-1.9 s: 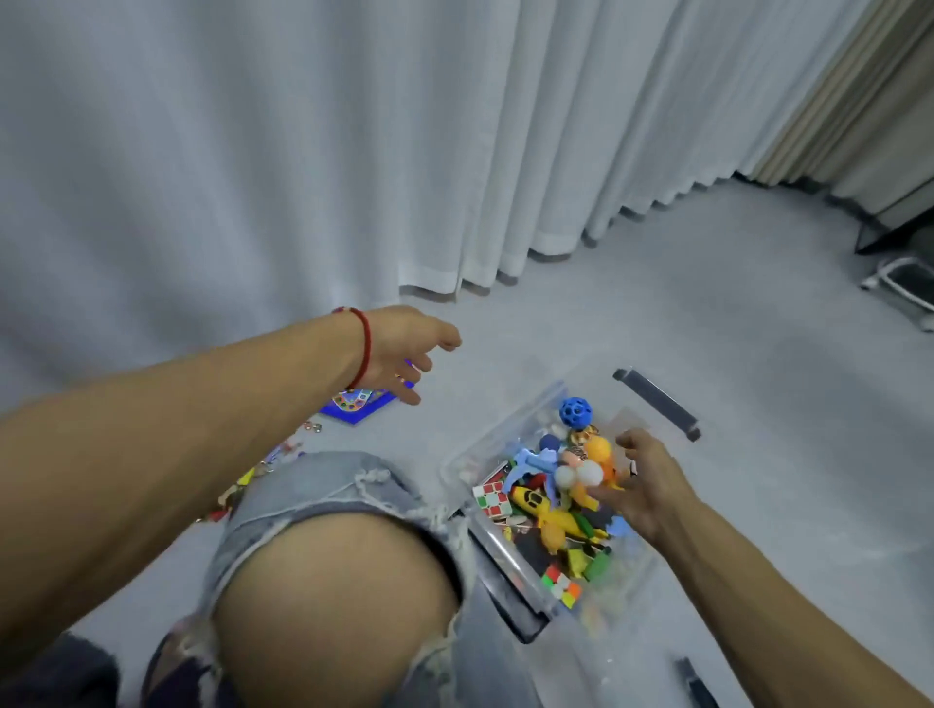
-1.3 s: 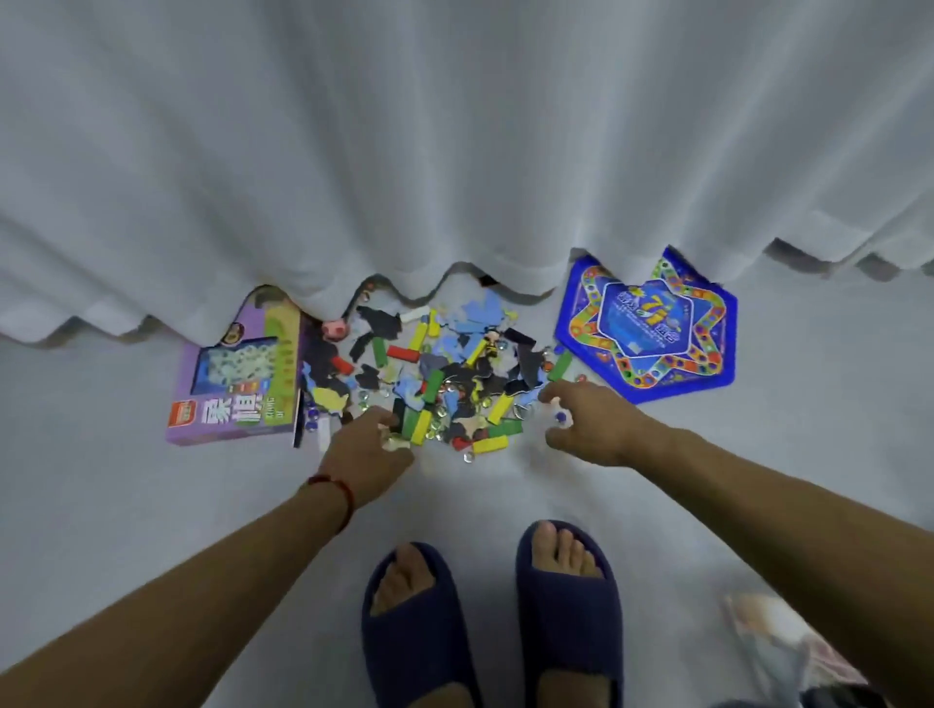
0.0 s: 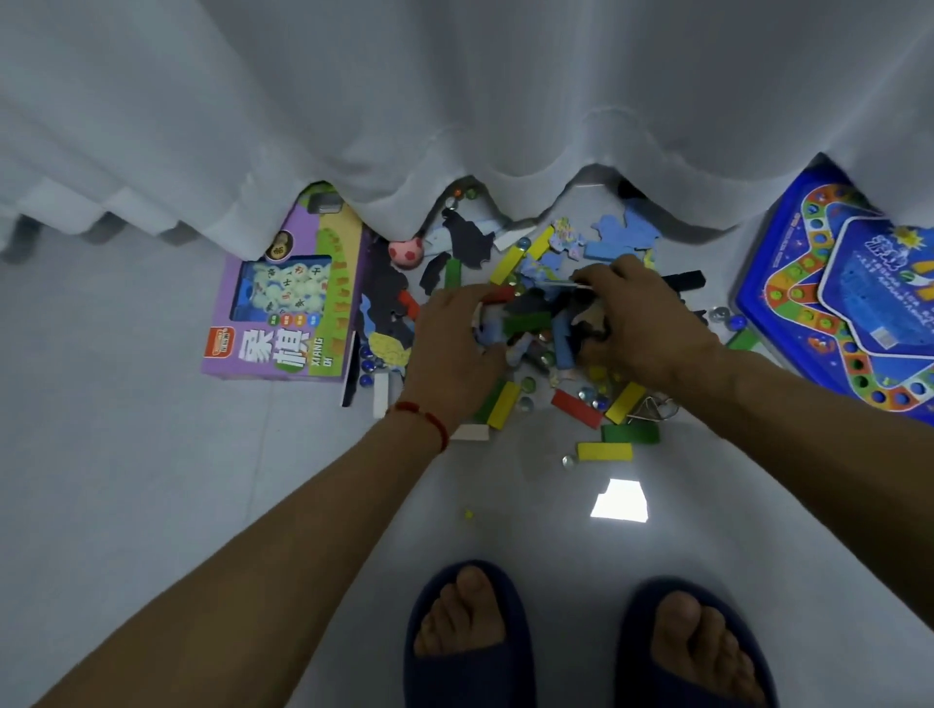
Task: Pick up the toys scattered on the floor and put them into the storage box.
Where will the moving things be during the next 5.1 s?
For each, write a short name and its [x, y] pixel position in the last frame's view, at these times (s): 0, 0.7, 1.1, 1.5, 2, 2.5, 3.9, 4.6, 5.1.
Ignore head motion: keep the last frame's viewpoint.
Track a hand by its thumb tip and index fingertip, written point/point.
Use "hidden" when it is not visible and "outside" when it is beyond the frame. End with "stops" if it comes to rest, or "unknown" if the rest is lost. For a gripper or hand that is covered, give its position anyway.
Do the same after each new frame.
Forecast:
stack of dark blue puzzle pieces: [569, 309] [610, 313] [554, 319] [558, 344] outside hidden hidden hidden hidden
bunch of black and yellow puzzle pieces: [385, 318] [385, 318] [379, 301] [386, 300] [435, 326] hidden hidden hidden hidden
handful of colored blocks and puzzle pieces: [547, 244] [547, 244] [547, 244] [547, 244] [547, 244] [547, 244] [547, 244] [536, 258] [528, 258]
left hand: [501, 342]/[493, 298] [394, 371]/[403, 367] [409, 314]/[358, 315] [413, 305]/[372, 310] [442, 332]/[447, 413] unknown
right hand: [581, 351]/[582, 279] [613, 306]/[606, 297] [554, 319]/[545, 304] [559, 341]/[547, 327] outside unknown

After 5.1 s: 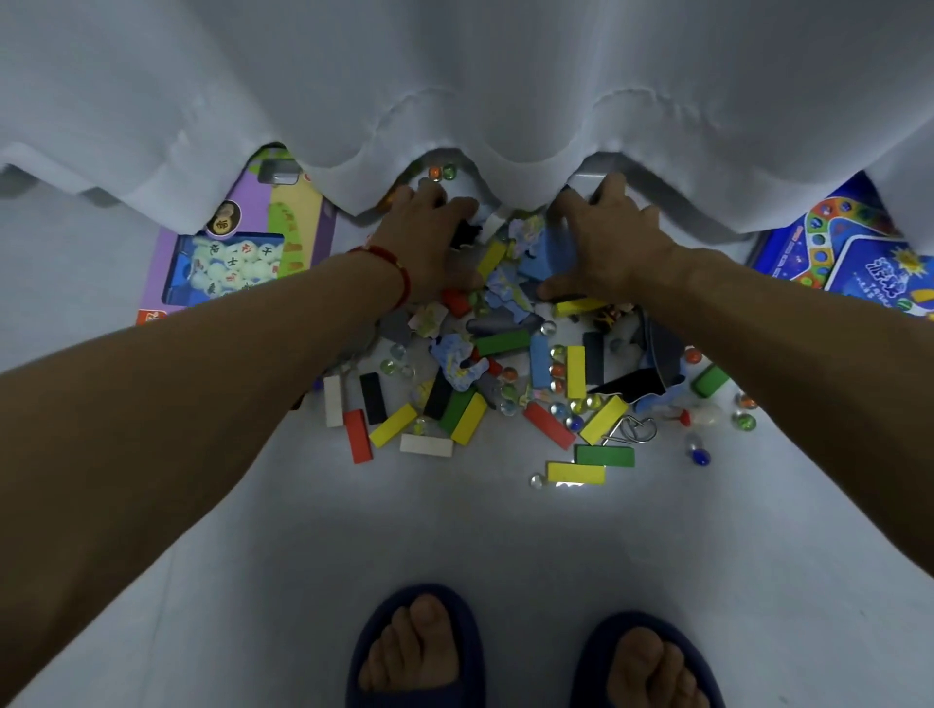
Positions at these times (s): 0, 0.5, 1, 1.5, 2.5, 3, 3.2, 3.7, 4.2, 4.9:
small bunch of puzzle pieces: hidden hidden hidden hidden hidden hidden hidden [443, 379] [453, 323] [445, 279]
handful of dark puzzle pieces: hidden hidden hidden hidden hidden hidden hidden [663, 369] [600, 328] [569, 301]
left hand: [478, 286]/[467, 204] [473, 267]/[467, 223] [476, 256]/[483, 206] [488, 248]/[481, 234] unknown
right hand: [538, 300]/[562, 210] [530, 289]/[566, 213] [520, 284]/[527, 215] [500, 272]/[512, 231] unknown

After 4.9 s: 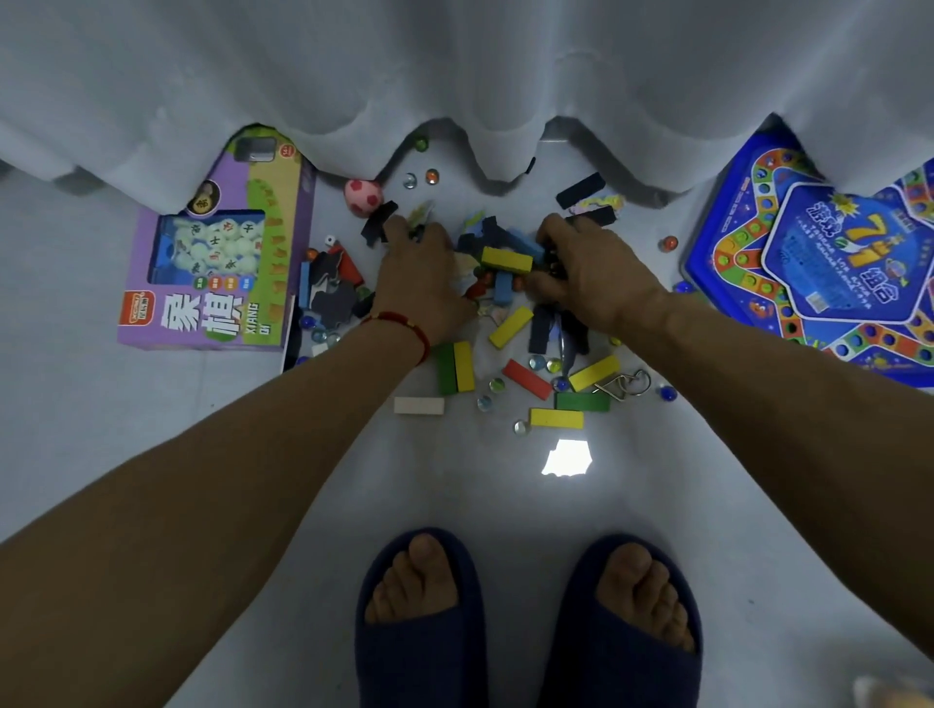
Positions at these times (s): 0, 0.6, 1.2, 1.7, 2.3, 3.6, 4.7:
small bunch of puzzle pieces: [423, 241] [398, 219] hidden hidden hidden hidden hidden
handful of dark puzzle pieces: [540, 257] [686, 254] hidden hidden hidden hidden hidden
small pink spotted ball: [362, 196] [362, 196] [362, 196] [362, 196] [362, 196] [392, 190] [352, 210]
left hand: [473, 304]/[442, 250] [424, 205]/[431, 226] unknown
right hand: [525, 279]/[546, 247] [660, 206]/[666, 225] unknown

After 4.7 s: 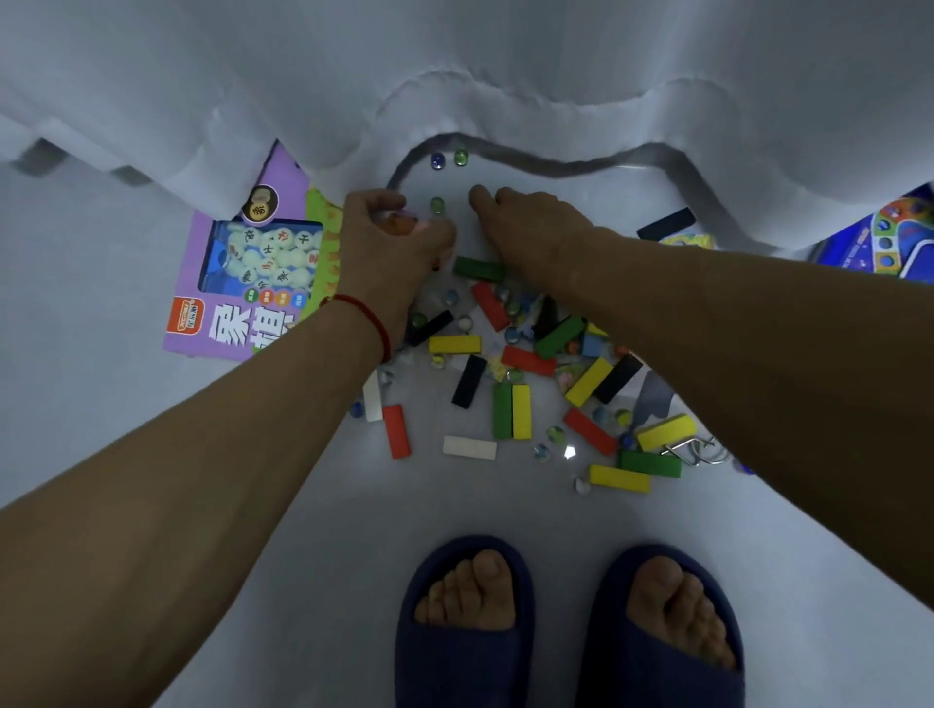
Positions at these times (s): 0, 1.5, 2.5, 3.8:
handful of blocks and marbles: hidden hidden [566, 426] [795, 465]
handful of yellow and green blocks with metal rings: [657, 455] [657, 455] [640, 424] outside

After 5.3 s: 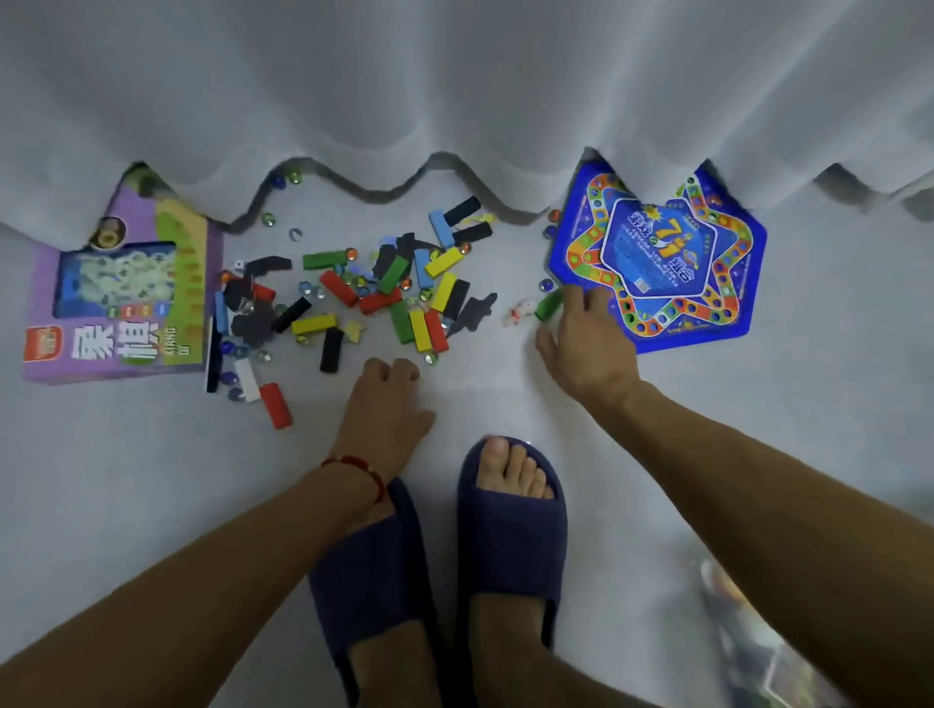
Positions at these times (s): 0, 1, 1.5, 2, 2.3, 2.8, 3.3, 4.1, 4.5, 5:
green block with marbles: [550, 305] [459, 364] [408, 375] [392, 385] [400, 392] [364, 408] [377, 389] hidden hidden hidden
black puzzle piece: [474, 312] [474, 312] [471, 319] [476, 328] [467, 295] [373, 379] [403, 347] hidden hidden hidden
left hand: [424, 411]/[414, 382] [462, 323]/[502, 329] [412, 338]/[442, 344] [394, 346]/[425, 351] [404, 354]/[439, 351] [371, 357]/[396, 365] [403, 318]/[449, 352] outside [443, 238]/[495, 184] [486, 149]/[491, 132]
right hand: [541, 327]/[568, 293] [452, 381]/[450, 350] [457, 330]/[478, 287] [473, 332]/[496, 318] [450, 314]/[466, 315] [463, 361]/[464, 354] [535, 350]/[520, 370] outside [700, 270]/[674, 276] [551, 201]/[564, 166]

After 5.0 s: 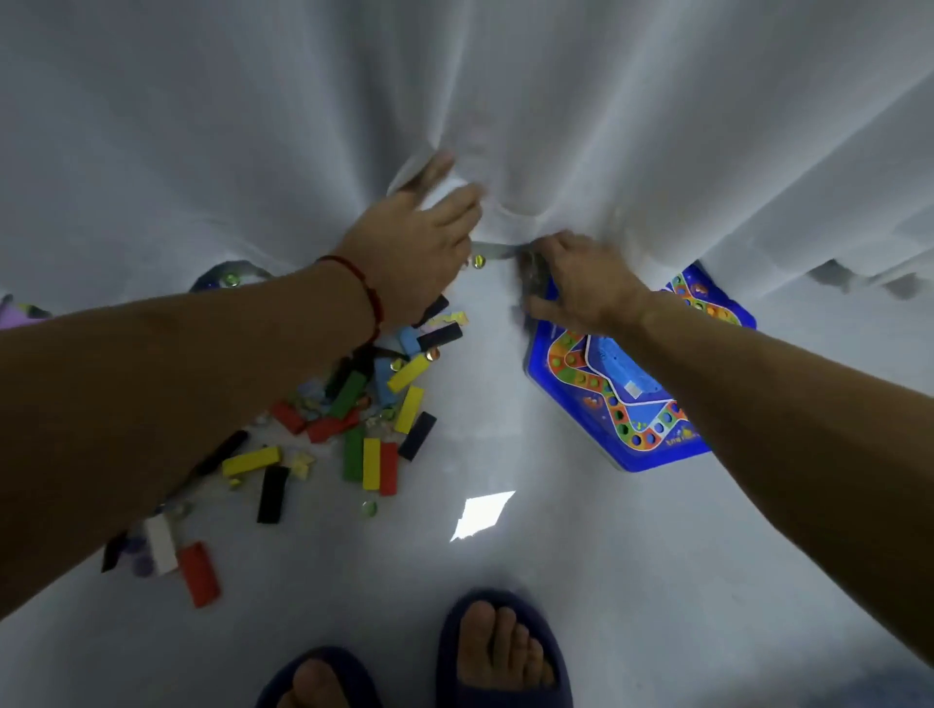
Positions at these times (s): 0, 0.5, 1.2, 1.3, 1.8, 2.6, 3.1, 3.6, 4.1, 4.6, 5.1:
handful of glass marbles: [489, 263] [489, 263] [441, 276] [434, 278] [400, 288] [305, 438] [285, 455] [325, 459] hidden hidden hidden
pair of black blocks with a puzzle piece: [438, 323] [438, 323] [438, 323] [438, 323] [438, 323] [397, 352] [418, 337] [444, 313] hidden hidden hidden
left hand: [450, 256]/[455, 233] [409, 303]/[417, 283] [443, 293]/[444, 291] [434, 299]/[428, 300] [417, 291]/[421, 279] [313, 385]/[336, 395] [296, 392]/[319, 403] [339, 392]/[370, 404] unknown
right hand: [526, 300]/[537, 260] [524, 321]/[498, 282] [445, 362]/[469, 318] [440, 365]/[464, 320] [452, 328]/[458, 331] [421, 363]/[370, 326] [422, 355]/[426, 311] [456, 339]/[458, 319] unknown

